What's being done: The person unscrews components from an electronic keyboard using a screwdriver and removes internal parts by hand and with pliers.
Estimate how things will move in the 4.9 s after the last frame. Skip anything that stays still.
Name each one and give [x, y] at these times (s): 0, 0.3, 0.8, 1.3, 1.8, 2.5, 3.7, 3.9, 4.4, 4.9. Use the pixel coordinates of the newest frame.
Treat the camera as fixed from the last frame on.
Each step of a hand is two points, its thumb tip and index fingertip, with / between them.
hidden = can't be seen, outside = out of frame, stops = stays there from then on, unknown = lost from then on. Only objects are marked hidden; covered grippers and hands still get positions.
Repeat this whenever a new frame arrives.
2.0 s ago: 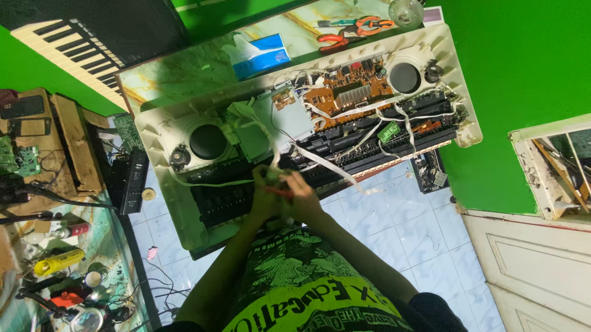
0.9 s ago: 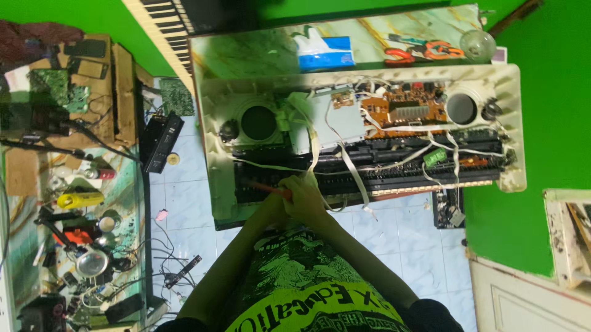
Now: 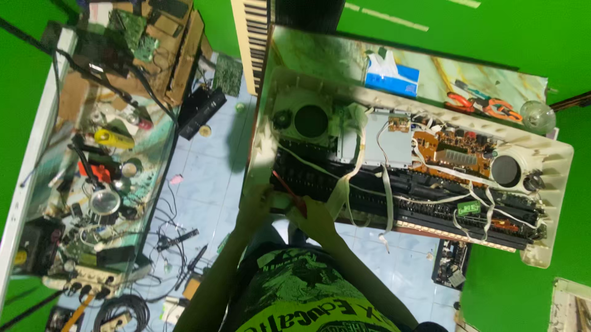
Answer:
red screwdriver with yellow cap: [292, 195] [277, 176] [246, 152] [254, 132] [255, 111] [261, 101] [269, 94] stops
left hand: [270, 195]/[270, 186] [271, 189]/[274, 181] [231, 160]/[237, 151] [230, 134]/[237, 127] [237, 100]/[244, 97] [263, 89]/[268, 90] [267, 95]/[270, 96] [265, 98]/[268, 101] [267, 100]/[275, 103] [258, 121]/[265, 125]
right hand: [292, 211]/[301, 205] [278, 191]/[284, 186] [247, 172]/[252, 162] [248, 155]/[260, 146] [244, 130]/[254, 125] [256, 102]/[266, 108] [261, 92]/[275, 93] stops

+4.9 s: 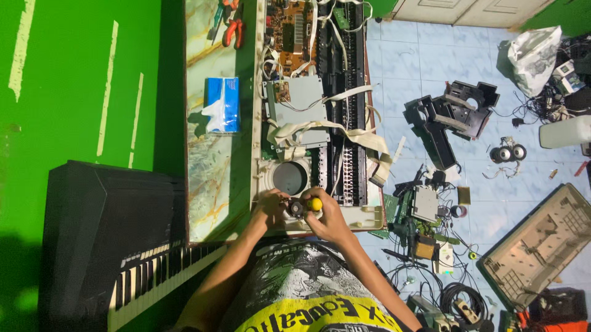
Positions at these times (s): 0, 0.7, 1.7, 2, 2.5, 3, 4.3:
right hand: [310, 212]/[308, 197] [309, 205]/[307, 198] [304, 200]/[304, 194] [302, 204]/[302, 196] stops

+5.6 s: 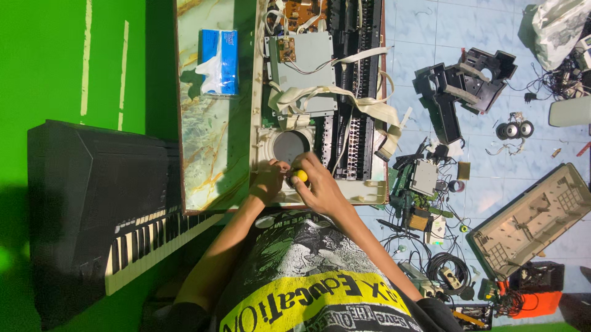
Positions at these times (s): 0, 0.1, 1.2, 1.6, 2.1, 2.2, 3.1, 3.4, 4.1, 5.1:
red screwdriver with yellow cap: [299, 175] [296, 175] [294, 168] [296, 166] [294, 162] [295, 162] [289, 163] [286, 163] [285, 162] hidden
left hand: [283, 172]/[287, 167] [284, 168]/[287, 166] [271, 182]/[287, 159] [290, 172]/[294, 158] [292, 169]/[291, 155] [292, 168]/[292, 155] [278, 169]/[283, 161] [283, 160]/[281, 158] [279, 161]/[279, 159] [271, 169]/[272, 165]
right hand: [295, 178]/[295, 169] [292, 179]/[293, 166] [288, 173]/[304, 162] [285, 168]/[301, 161] [290, 168]/[303, 153] [284, 166]/[302, 155] [287, 176]/[297, 154] [277, 175]/[287, 156] [277, 170]/[281, 143] [278, 174]/[274, 154]

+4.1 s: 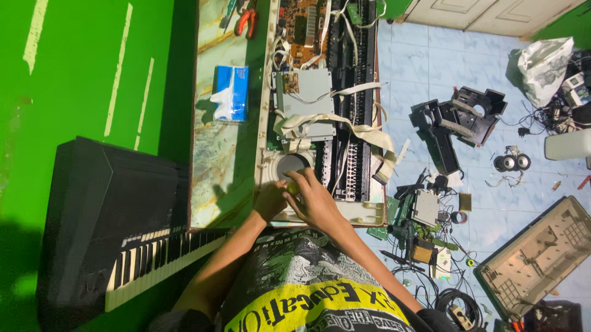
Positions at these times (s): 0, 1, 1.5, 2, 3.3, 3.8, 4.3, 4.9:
red screwdriver with yellow cap: [292, 188] hidden hidden [289, 181] [284, 175] [284, 174] [281, 181] hidden
left hand: [289, 190]/[289, 189] [282, 198]/[283, 194] [279, 195]/[282, 195] [276, 196]/[279, 193] [275, 197]/[277, 192] [276, 196]/[275, 190] [275, 193]/[275, 191] [272, 197]/[273, 193]
right hand: [284, 196]/[288, 171] [286, 200]/[281, 181] [282, 200]/[278, 183] [285, 202]/[276, 181] [281, 196]/[277, 175] [282, 197]/[276, 174] [282, 193]/[278, 172] [283, 192]/[280, 170]

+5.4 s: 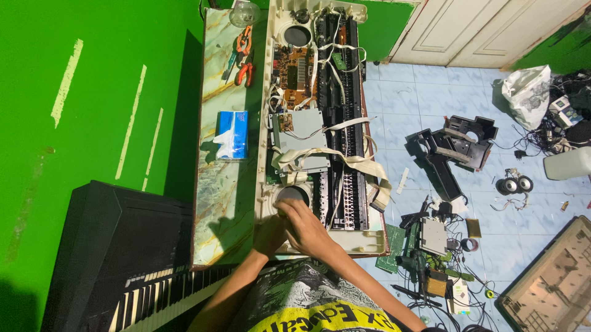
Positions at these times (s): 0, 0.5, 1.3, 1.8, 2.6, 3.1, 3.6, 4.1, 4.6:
red screwdriver with yellow cap: hidden [283, 207] [283, 212] [319, 206] [287, 198] [293, 199] [297, 199] [290, 203] [255, 176]
left hand: [284, 224]/[282, 225] [287, 224]/[287, 223] [284, 227]/[285, 224] [291, 218]/[287, 217] [290, 221]/[287, 211] [293, 220]/[291, 217] [293, 218]/[291, 214] [297, 220]/[298, 222] [319, 196]/[320, 187]
right hand: [285, 227]/[278, 204] [287, 227]/[274, 207] [281, 227]/[276, 214] [318, 205]/[334, 196] [293, 240]/[295, 211] [298, 230]/[301, 211] [298, 228]/[298, 214] [302, 223]/[302, 219] [334, 193]/[338, 191]

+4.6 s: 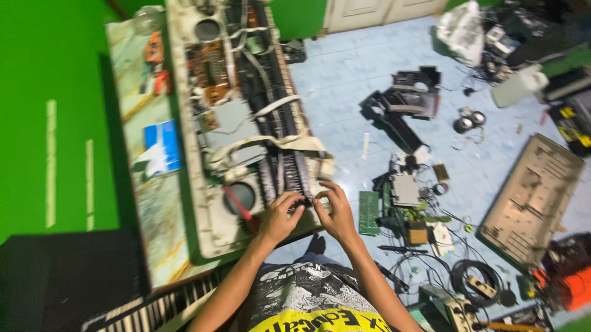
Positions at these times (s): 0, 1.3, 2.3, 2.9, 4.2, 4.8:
left hand: [302, 207]/[301, 198] [332, 102]/[332, 81] [363, 32]/[355, 12] outside outside outside
right hand: [316, 201]/[319, 198] [361, 103]/[366, 102] [386, 17]/[389, 15] outside outside outside

